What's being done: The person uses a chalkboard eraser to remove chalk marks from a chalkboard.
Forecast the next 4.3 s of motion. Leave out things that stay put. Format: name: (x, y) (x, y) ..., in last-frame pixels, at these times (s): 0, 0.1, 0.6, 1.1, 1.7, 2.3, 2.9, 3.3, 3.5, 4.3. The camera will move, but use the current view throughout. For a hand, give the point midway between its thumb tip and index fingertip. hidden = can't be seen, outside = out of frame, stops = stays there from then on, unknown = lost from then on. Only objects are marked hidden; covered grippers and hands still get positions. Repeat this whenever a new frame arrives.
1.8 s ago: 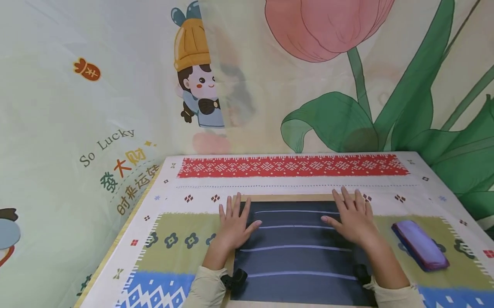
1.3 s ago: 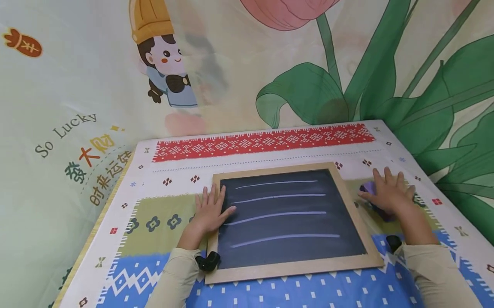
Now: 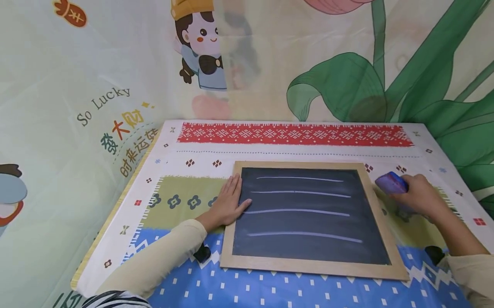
blue chalkboard eraser: (394, 186) (383, 177) (347, 177) (348, 179) (330, 176) (310, 175) (291, 175) (278, 175) (273, 175) (254, 176)
right hand: (396, 190) (385, 184) (345, 175) (350, 185) (333, 183) (311, 180) (290, 180) (276, 179) (270, 180) (251, 181)

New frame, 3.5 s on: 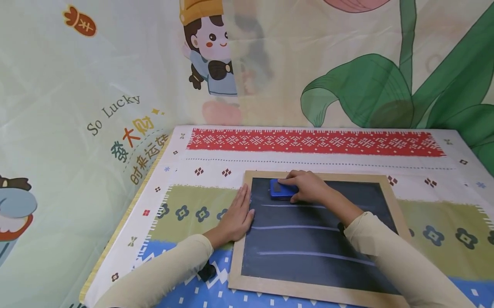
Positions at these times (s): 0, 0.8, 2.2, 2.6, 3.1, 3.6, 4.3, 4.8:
blue chalkboard eraser: (285, 189) (264, 190) (286, 193) (325, 194) (356, 194) (361, 193) (363, 211) (356, 211)
right hand: (282, 191) (262, 193) (285, 196) (323, 196) (355, 198) (359, 196) (362, 214) (352, 214)

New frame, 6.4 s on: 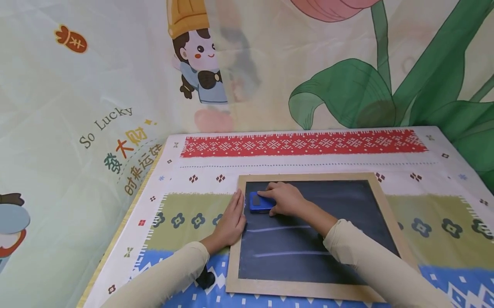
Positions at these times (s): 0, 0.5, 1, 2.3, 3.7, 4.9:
blue chalkboard eraser: (263, 202) (257, 201) (259, 203) (353, 200) (344, 223) (255, 216)
right hand: (261, 205) (253, 204) (254, 206) (351, 201) (341, 226) (252, 219)

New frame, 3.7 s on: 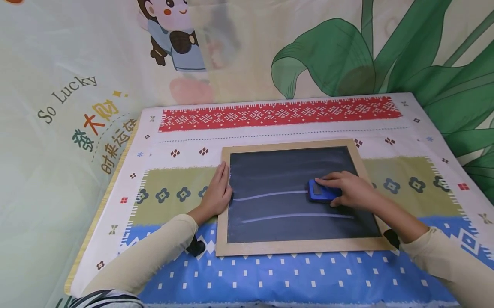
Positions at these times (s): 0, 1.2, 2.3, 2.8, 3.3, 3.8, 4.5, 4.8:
blue chalkboard eraser: (325, 191) (241, 190) (242, 191) (254, 191) (300, 190) (340, 189) (347, 208) (343, 211)
right hand: (322, 194) (237, 193) (238, 193) (251, 193) (298, 191) (337, 192) (344, 210) (339, 214)

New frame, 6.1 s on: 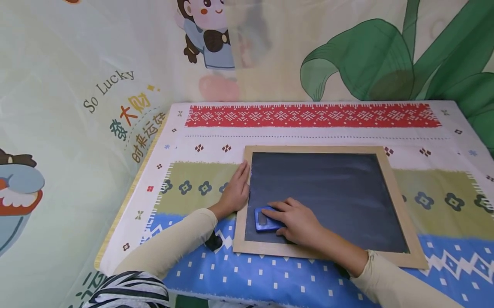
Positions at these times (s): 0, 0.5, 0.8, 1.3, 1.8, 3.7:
blue chalkboard eraser: (270, 220) (260, 222) (261, 221) (301, 221) (350, 222) (420, 195)
right hand: (266, 223) (257, 225) (259, 226) (297, 225) (347, 226) (406, 178)

